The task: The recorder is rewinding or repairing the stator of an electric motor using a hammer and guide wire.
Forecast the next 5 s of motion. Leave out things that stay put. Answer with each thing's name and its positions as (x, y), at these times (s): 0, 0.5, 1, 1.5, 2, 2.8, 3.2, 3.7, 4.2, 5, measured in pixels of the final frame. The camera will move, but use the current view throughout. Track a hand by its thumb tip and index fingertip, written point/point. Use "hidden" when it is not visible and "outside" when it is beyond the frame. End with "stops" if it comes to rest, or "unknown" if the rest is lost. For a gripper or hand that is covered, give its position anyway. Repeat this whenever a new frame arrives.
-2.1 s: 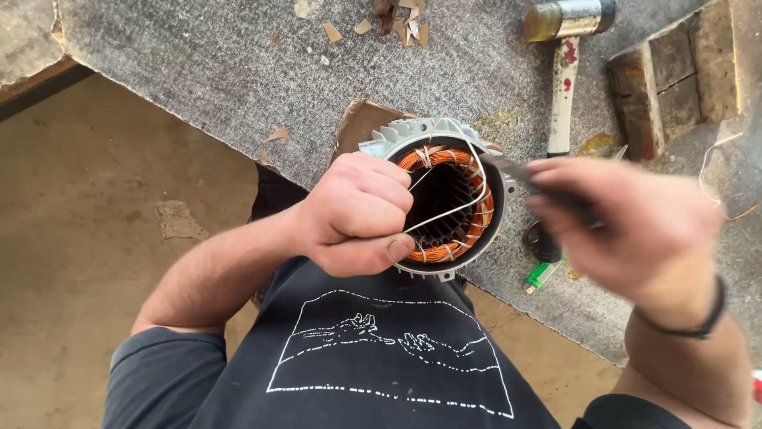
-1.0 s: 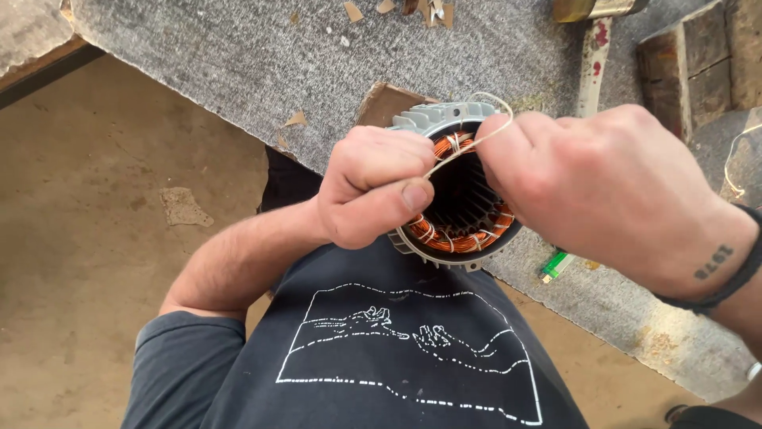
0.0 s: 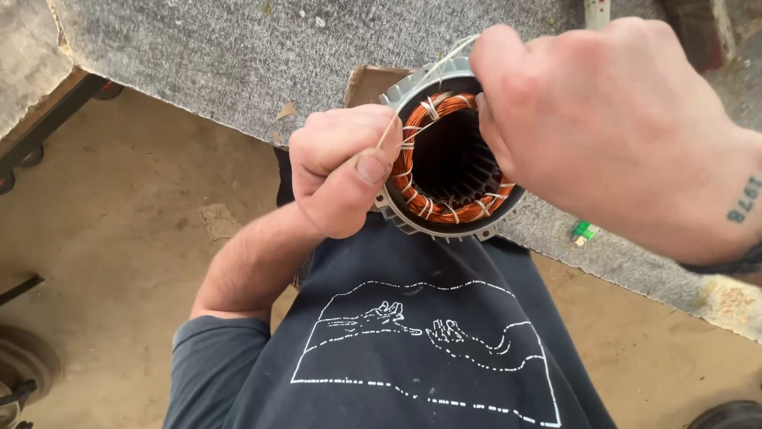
motor stator with copper windings in finned housing: (450, 155) (450, 155) (450, 155) (424, 198) (401, 169) (409, 180) (409, 180) (419, 180) (421, 186) (440, 184)
white lacing cord with guide wire loop: (446, 57) (469, 50) (581, 41) (477, 50) outside (393, 9) (375, 21) (392, 48) (434, 153) (455, 170)
flat dark wedge tool: hidden (548, 67) (550, 18) outside stops
left hand: (381, 162)/(372, 175) (409, 145)/(395, 166) (557, 103)/(477, 136) (440, 124)/(410, 145) outside outside outside outside outside (430, 104)/(408, 100)
right hand: (487, 109)/(536, 96) (534, 95)/(565, 79) (556, 20)/outside (432, 146)/(437, 138) (400, 132)/(410, 120) (414, 119)/(428, 118) (429, 111)/(442, 114) (434, 186)/(460, 182) (437, 190)/(458, 190) (467, 205)/(485, 207)

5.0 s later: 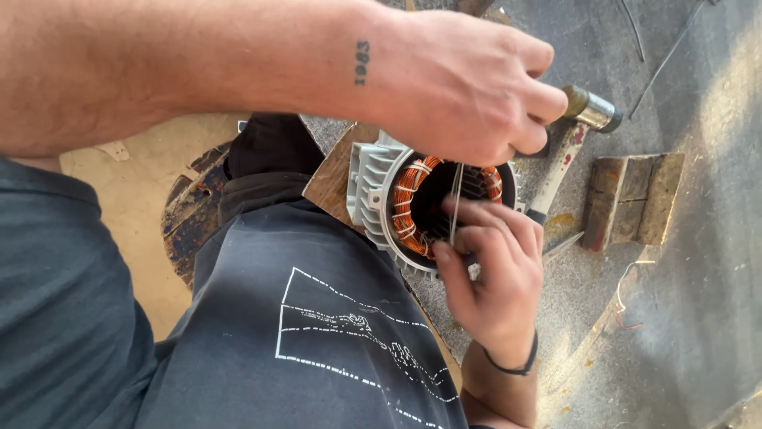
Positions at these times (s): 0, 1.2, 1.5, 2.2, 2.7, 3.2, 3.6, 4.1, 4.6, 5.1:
motor stator with copper windings in finned housing: (443, 203) (452, 214) (471, 190) (462, 179) (459, 168) (467, 175) (474, 184) (462, 183) (461, 194) (441, 216)
white lacing cord with guide wire loop: (457, 200) (480, 233) (483, 235) (588, 214) (570, 201) (511, 225) (506, 207) (547, 261) (557, 240) (614, 92)
left hand: (472, 144)/(458, 131) (456, 154)/(449, 138) (476, 291)/(526, 244) (496, 260)/(451, 253) (501, 267)/(458, 248) (487, 233)/(432, 209) (504, 226)/(446, 208) (526, 286)/(490, 260) (540, 275)/(491, 232) (571, 156)/(528, 141)
right hand: (445, 233)/(463, 239) (453, 327)/(461, 269) (451, 339)/(471, 263) (469, 220)/(491, 188) (461, 199)/(478, 163) (457, 197)/(473, 170) (474, 199)/(486, 175) (472, 221)/(486, 197) (476, 226)/(485, 207) (420, 259)/(457, 247)

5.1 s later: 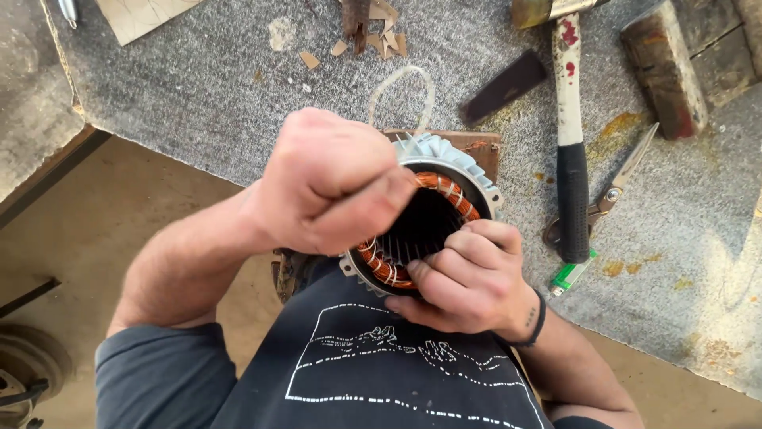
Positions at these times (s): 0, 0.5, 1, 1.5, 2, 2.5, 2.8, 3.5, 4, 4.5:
motor stator with copper windings in finned housing: (421, 217) (381, 188) stops
soft-faced hammer with white and black handle: (568, 86) (568, 86) (548, 45) (495, 218) (461, 179) (455, 243) (453, 199) (447, 168) (406, 171) (421, 147)
white lacing cord with guide wire loop: (407, 72) (352, 131) (318, 207) (300, 229) (302, 237) (301, 233) (300, 230) (290, 230) (294, 234) (289, 239)
left hand: (403, 176)/(350, 196) (354, 230)/(313, 240) (302, 294)/(309, 300) (291, 294)/(284, 298) (291, 299)/(282, 302) (295, 293)/(276, 302) (295, 293)/(277, 304) (286, 293)/(275, 301) (287, 296)/(279, 300) (281, 297)/(273, 305)
right hand: (388, 294)/(415, 268) (464, 235)/(473, 211) (537, 67)/(565, 34) (490, 217)/(493, 183) (451, 195)/(488, 162) (430, 241)/(471, 182) (441, 196)/(464, 151) (439, 186)/(471, 132) (398, 185)/(426, 181) (419, 170)/(453, 163)

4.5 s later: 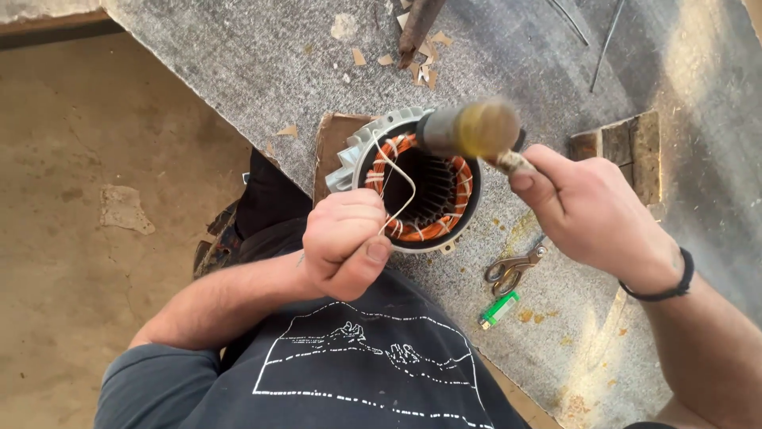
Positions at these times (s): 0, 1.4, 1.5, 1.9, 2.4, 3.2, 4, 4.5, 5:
motor stator with copper windings in finned housing: (414, 185) (414, 185) (414, 185) (414, 185) (414, 185) (414, 185) (498, 212) (567, 157) (567, 157)
soft-faced hammer with white and black handle: (514, 163) (536, 221) (532, 233) (514, 200) (508, 174) hidden (581, 81) stops
white lacing cord with guide wire loop: (413, 191) (406, 208) (407, 211) (409, 222) (399, 227) (550, 187) (456, 195) (453, 240) (418, 235)
left hand: (384, 241)/(358, 251) (382, 259)/(357, 262) (381, 260)/(356, 263) (387, 274)/(359, 272) (377, 278)/(352, 279) (537, 187)/(494, 203) (399, 188)/(380, 234) (402, 293)/(385, 323) (359, 244)/(380, 242)
right hand: (516, 176)/(526, 183) (526, 228)/(543, 205) (516, 251)/(559, 208) (500, 210)/(551, 160) (498, 188)/(558, 148) unknown

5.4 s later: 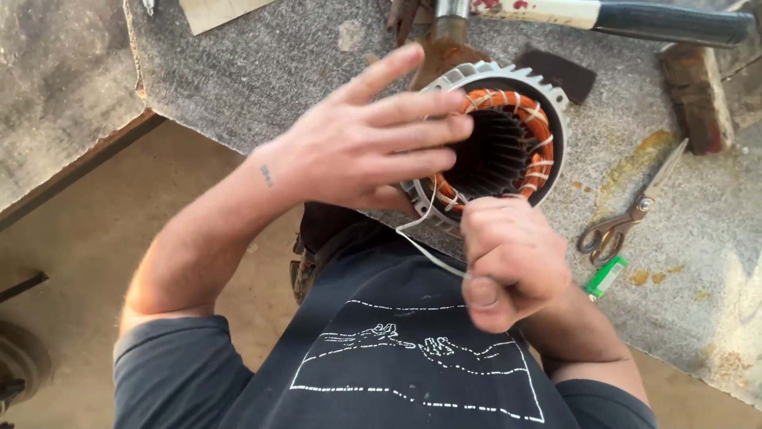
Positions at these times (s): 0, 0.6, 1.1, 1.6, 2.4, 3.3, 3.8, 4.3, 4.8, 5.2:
motor stator with copper windings in finned housing: (491, 145) (458, 127) (449, 124) (430, 113) (426, 105) (445, 116) (450, 116) (453, 121) (446, 117) (445, 120)
white lacing cord with guide wire loop: (405, 234) (503, 181) (426, 255) (391, 267) (396, 241) (471, 180) (484, 222) (493, 112) (472, 194) (452, 198)
left hand: (395, 204)/(450, 154) (438, 205)/(447, 167) (427, 209)/(439, 164) (415, 206)/(426, 169) (416, 198)/(436, 165) (420, 202)/(435, 171) (424, 204)/(437, 173) (427, 204)/(441, 173) (432, 201)/(442, 167) (436, 208)/(449, 163)
right hand: (465, 281)/(476, 275) (561, 172)/(554, 216) (485, 266)/(498, 270) (391, 312)/(420, 302) (451, 186)/(449, 164) (483, 199)/(492, 201) (597, 343)/(530, 291) (614, 33)/(479, 79) (697, 191)/(575, 272) (624, 260)/(521, 285)

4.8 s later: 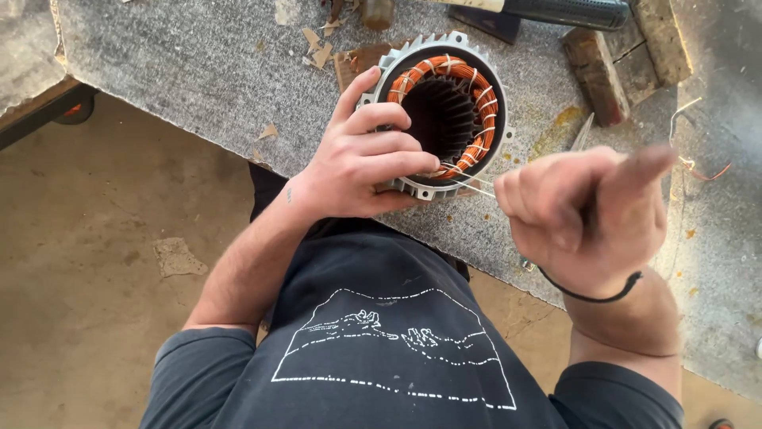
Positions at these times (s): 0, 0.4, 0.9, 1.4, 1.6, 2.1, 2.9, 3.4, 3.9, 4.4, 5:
motor stator with copper windings in finned housing: (438, 114) (440, 116) (387, 125) (384, 121) (391, 114) (404, 126) (402, 135) (431, 138) stops
soft-faced hammer with white and black handle: (476, 2) (476, 2) (476, 2) (476, 2) (476, 2) (476, 2) (476, 2) (476, 2) (553, 101) (629, 199) (577, 277)
white lacing cord with guide wire loop: (472, 182) (466, 179) (485, 206) (501, 229) (508, 241) (526, 220) (498, 235) (518, 130) (524, 97) (500, 82) (478, 85)
left hand: (422, 197)/(433, 163) (430, 202)/(442, 158) (440, 199)/(434, 200) (427, 250)/(400, 239) (410, 248)/(378, 229) (443, 244)/(421, 238) (445, 265)/(408, 246) (466, 160)/(416, 162) (447, 133)/(392, 146) (442, 122)/(406, 136) (431, 120)/(399, 131)
right hand: (674, 167)/(567, 250) (640, 215)/(526, 262) (512, 249)/(454, 195) (405, 199)/(402, 134) (393, 212)/(390, 139) (416, 215)/(395, 169) (424, 202)/(426, 182) (568, 115)/(554, 122) unknown

